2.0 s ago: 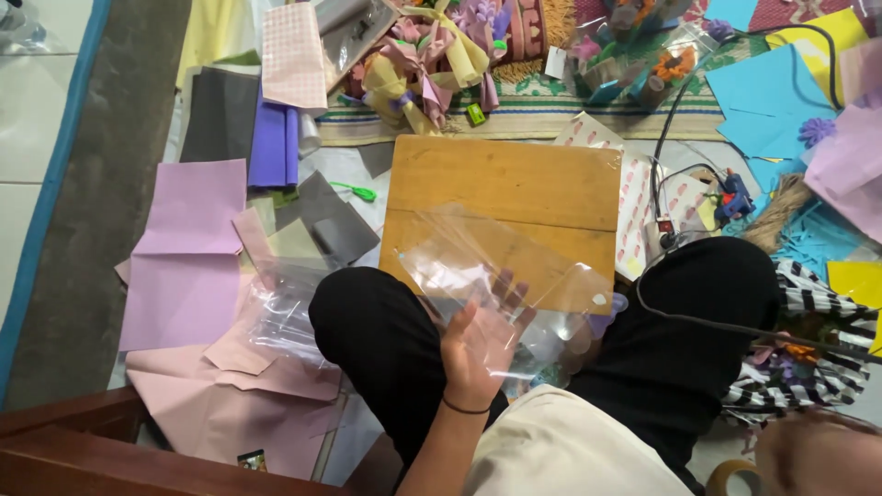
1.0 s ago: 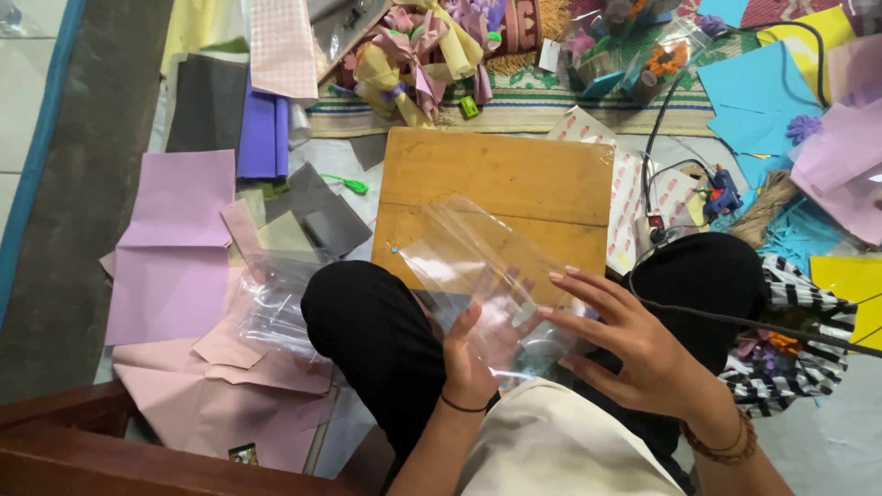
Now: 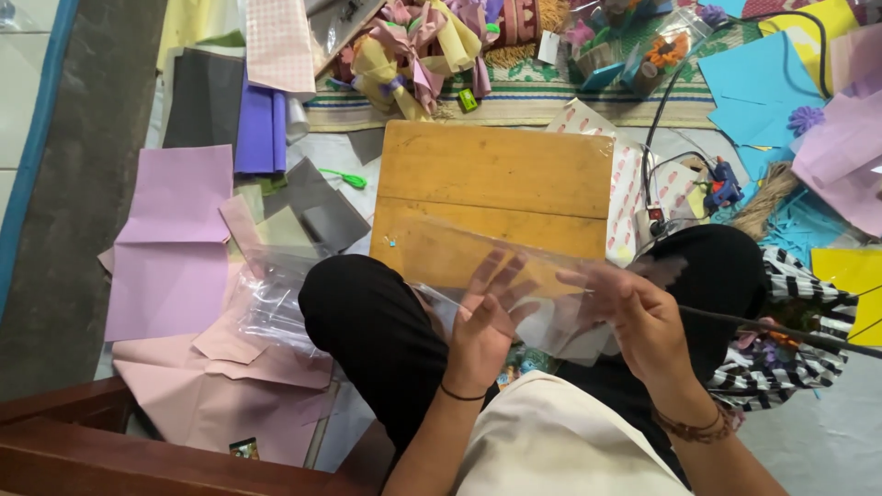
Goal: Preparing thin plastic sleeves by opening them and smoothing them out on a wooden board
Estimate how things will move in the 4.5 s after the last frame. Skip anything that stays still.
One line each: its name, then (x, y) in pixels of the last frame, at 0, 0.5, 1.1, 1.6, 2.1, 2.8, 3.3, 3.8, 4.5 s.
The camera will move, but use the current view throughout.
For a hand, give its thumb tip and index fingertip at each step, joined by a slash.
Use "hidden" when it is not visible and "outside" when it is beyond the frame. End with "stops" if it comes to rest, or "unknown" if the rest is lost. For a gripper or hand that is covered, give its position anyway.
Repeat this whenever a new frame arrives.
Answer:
clear plastic sleeve: (517, 287) (513, 271) (529, 259) (513, 259) (515, 268) (517, 286) (531, 270) stops
left hand: (488, 297)/(494, 247) (465, 287)/(497, 247) (476, 268)/(526, 252) (470, 272)/(517, 279) (517, 320)/(517, 338) (550, 328)/(472, 270) (568, 312)/(501, 269) (563, 310)/(526, 263) (550, 306)/(527, 313)
right hand: (626, 286)/(590, 259) (583, 305)/(669, 224) (584, 306)/(603, 248) (554, 263)/(551, 231) (544, 252)/(545, 233) (548, 246)/(544, 244) (571, 230)/(567, 232) (561, 233)/(560, 234) (564, 226)/(554, 229)

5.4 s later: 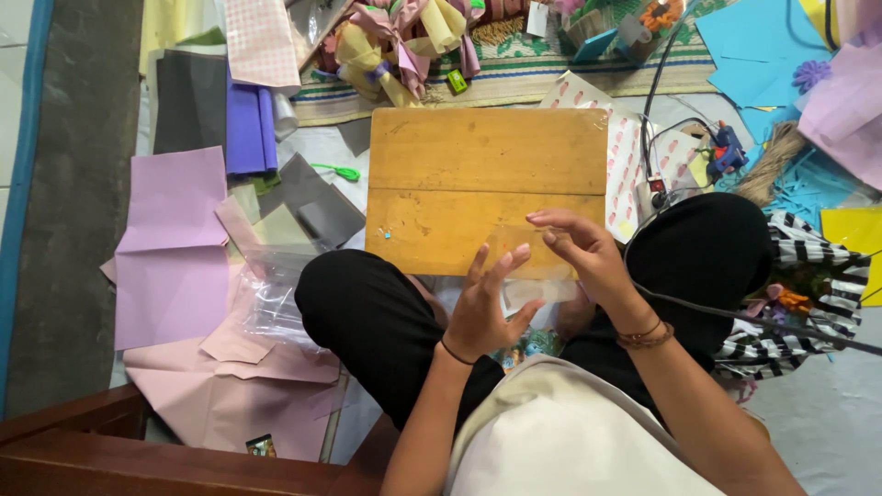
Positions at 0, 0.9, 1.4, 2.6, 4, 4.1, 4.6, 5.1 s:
clear plastic sleeve: (533, 265) (529, 250) (524, 250) (529, 247) (557, 235) (549, 235) (542, 231) (535, 235)
left hand: (542, 297)/(512, 251) (527, 279)/(479, 239) (527, 263)/(516, 245) (529, 258)/(527, 259) (461, 260)/(459, 252) (461, 258)/(468, 254) (451, 258)/(471, 276) (463, 268)/(466, 245)
right hand: (540, 238)/(531, 222) (535, 272)/(525, 239) (531, 263)/(526, 245) (534, 256)/(536, 249) (575, 226)/(574, 225) (580, 225)/(580, 222) (605, 213)/(608, 211) (616, 210)/(622, 208)

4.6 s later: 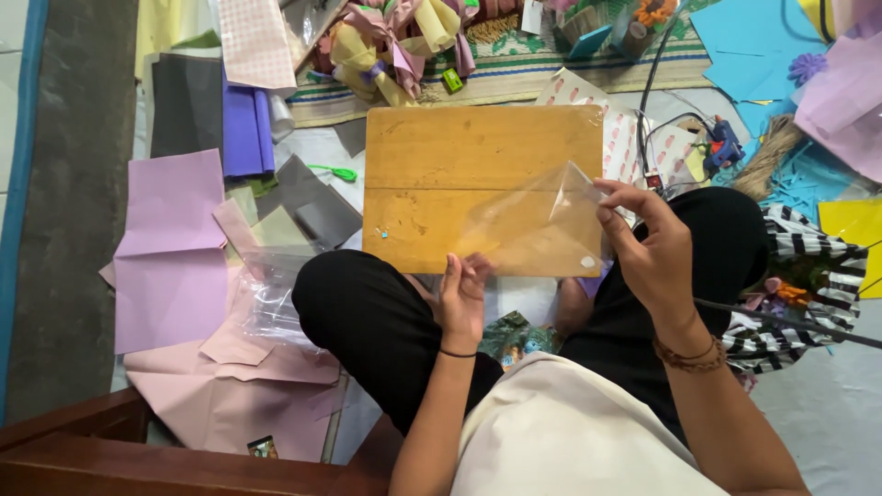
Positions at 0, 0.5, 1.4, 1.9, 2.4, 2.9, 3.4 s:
clear plastic sleeve: (535, 227) (528, 232) (514, 244) (486, 266) (432, 263) (290, 290) (283, 299)
left hand: (445, 256)/(466, 274) (457, 266)/(460, 243) (450, 260)/(452, 252) (394, 257)/(393, 252) (339, 269)/(345, 265) (219, 335)/(222, 330) (308, 329)/(296, 338)
right hand: (596, 209)/(599, 206) (607, 206)/(613, 204) (609, 214)/(610, 194) (606, 215)/(578, 200) (544, 251)/(524, 217) (526, 259)/(501, 245) (501, 273)/(483, 265)

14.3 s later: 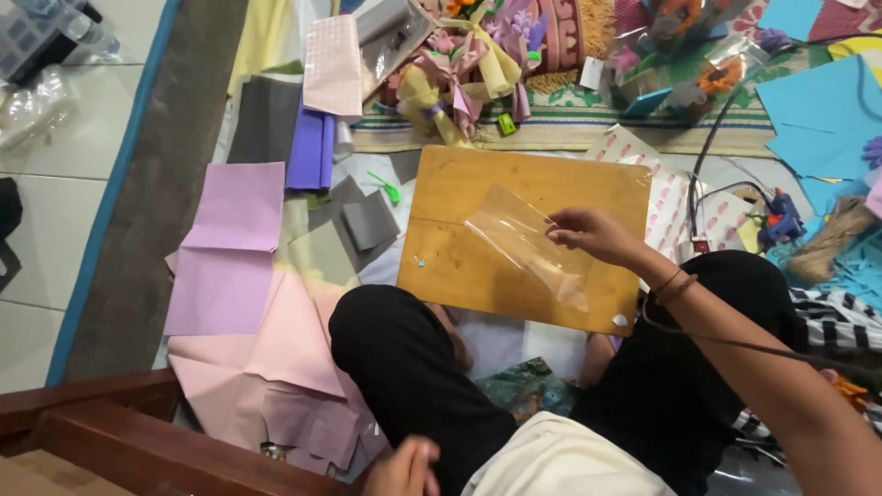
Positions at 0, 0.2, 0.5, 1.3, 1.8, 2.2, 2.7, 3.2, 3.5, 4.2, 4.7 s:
clear plastic sleeve: (531, 248) (504, 255) (504, 255) (504, 255) (504, 255) (506, 253) (536, 267) (577, 273) (572, 298) (564, 317) (572, 333)
left hand: (424, 437)/(435, 437) (450, 394)/(461, 388) (506, 378)/(513, 364) (282, 339)/(282, 328) (315, 331)/(311, 323) (402, 292)/(396, 277) (495, 271)/(482, 250) (515, 296)/(522, 279) (520, 308)/(526, 291) (538, 317)/(540, 308) (563, 335)/(560, 320)
right hand: (553, 236)/(548, 222) (551, 233)/(543, 224) (630, 221)/(617, 210) (693, 389)/(708, 394) (581, 325)/(575, 303) (540, 269)/(553, 240) (579, 289)/(575, 272) (611, 275)/(616, 244) (585, 290)/(587, 259) (581, 331)/(582, 290) (610, 324)/(605, 316)

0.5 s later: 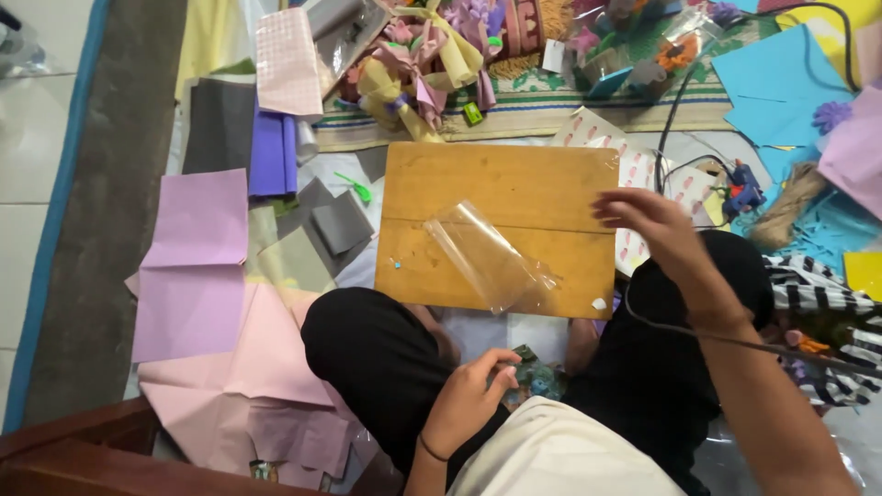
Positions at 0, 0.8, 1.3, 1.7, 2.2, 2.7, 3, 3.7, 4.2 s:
clear plastic sleeve: (489, 259) (489, 259) (489, 259) (497, 249) (528, 261) (576, 268) (573, 294) (569, 315) (578, 330)
left hand: (508, 377)/(514, 361) (272, 358)/(271, 347) (306, 346)/(300, 337) (395, 299)/(387, 284) (486, 268)/(471, 248) (511, 293)/(516, 275) (517, 306)/(523, 288) (539, 314)/(540, 305) (564, 331)/(561, 315)
right hand: (618, 209)/(604, 198) (695, 372)/(711, 377) (578, 316)/(570, 295) (530, 262)/(541, 232) (571, 280)/(567, 262) (608, 267)/(612, 235) (583, 283)/(584, 253) (583, 325)/(581, 284) (610, 315)/(605, 308)

